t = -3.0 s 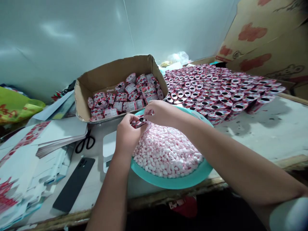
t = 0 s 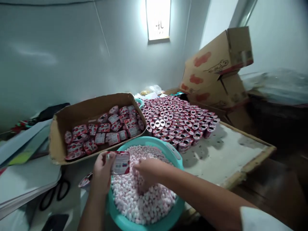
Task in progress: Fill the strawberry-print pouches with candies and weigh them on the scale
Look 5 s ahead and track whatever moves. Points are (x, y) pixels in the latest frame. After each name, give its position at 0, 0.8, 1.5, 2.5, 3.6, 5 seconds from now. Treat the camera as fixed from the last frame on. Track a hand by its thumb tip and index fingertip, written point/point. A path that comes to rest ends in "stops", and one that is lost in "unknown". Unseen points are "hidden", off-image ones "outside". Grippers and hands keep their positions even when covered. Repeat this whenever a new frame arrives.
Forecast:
strawberry-print pouch: (120, 163) (136, 166) stops
left hand: (115, 150)/(113, 151) (133, 171)/(137, 156) (133, 171)/(134, 167) (133, 168)/(135, 157) (133, 169)/(135, 158) (131, 170)/(137, 158)
right hand: (147, 197)/(136, 170) (147, 172)/(144, 165) (135, 163)/(134, 160) (148, 168)/(144, 167) (157, 184)/(153, 176) (141, 171)/(137, 163)

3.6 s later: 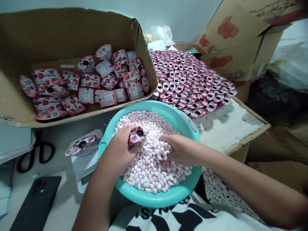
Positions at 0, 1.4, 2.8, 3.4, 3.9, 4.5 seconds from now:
strawberry-print pouch: (137, 136) (139, 136) (66, 138) (66, 138) (57, 135) (60, 138)
left hand: (139, 141)/(140, 129) (136, 142)/(145, 129) (58, 135)/(43, 122) (59, 140)/(54, 145) (50, 145)/(51, 144) (61, 116)/(60, 113)
right hand: (164, 155)/(160, 147) (152, 147)/(146, 136) (157, 147)/(155, 149) (156, 145)/(154, 148) (158, 146)/(156, 148) (162, 169)/(148, 139)

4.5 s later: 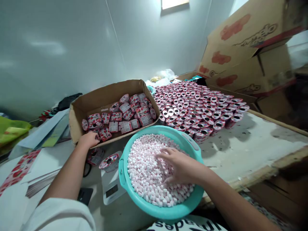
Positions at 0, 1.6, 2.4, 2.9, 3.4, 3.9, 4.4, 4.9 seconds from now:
strawberry-print pouch: (96, 136) (146, 159) (143, 157) (141, 156) (139, 157) (139, 159) (140, 161) (144, 157)
left hand: (99, 142)/(98, 139) (147, 167)/(146, 145) (146, 166)/(148, 148) (145, 166)/(146, 147) (142, 164)/(144, 146) (143, 167)/(146, 150) (144, 165)/(147, 150) (147, 163)/(147, 147)

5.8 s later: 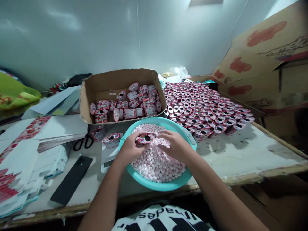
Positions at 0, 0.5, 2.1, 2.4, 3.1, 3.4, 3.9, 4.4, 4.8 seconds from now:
left hand: (148, 144)/(148, 133) (147, 146)/(148, 134) (147, 146)/(151, 134) (147, 151)/(151, 138) (148, 148)/(146, 136) (149, 148)/(149, 136) (150, 148)/(150, 138) (147, 148)/(149, 139) (147, 147)/(147, 137)
right hand: (158, 146)/(155, 139) (162, 159)/(152, 147) (158, 160)/(154, 133) unknown

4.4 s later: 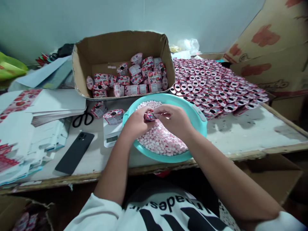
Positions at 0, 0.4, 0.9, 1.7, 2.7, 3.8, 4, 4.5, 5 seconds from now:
strawberry-print pouch: (151, 116) (152, 115) (152, 116) (153, 119) (155, 116) (85, 108) (90, 108) (86, 112) (91, 120)
left hand: (154, 123)/(156, 114) (154, 122)/(154, 112) (154, 124)/(155, 116) (154, 124)/(156, 116) (149, 121)/(155, 113) (92, 108)/(83, 103) (97, 109)/(86, 102) (92, 114)/(83, 110) (96, 119)/(88, 111)
right hand: (157, 115)/(152, 115) (167, 122)/(165, 114) (163, 136)/(163, 132) (171, 125)/(170, 123) (164, 115)/(159, 109) (161, 128)/(158, 124) stops

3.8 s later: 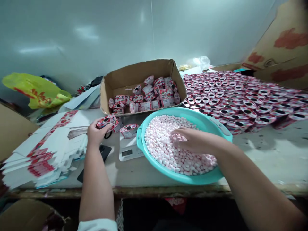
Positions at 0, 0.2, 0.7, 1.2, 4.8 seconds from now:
strawberry-print pouch: (129, 131) (129, 131) (129, 131) (129, 131) (137, 123)
strawberry-print pouch: (106, 123) (110, 122) (106, 126) (110, 134) (107, 136)
left hand: (112, 123)/(105, 119) (115, 124)/(107, 118) (111, 128)/(105, 125) (114, 133)/(108, 125) (138, 128)/(143, 121)

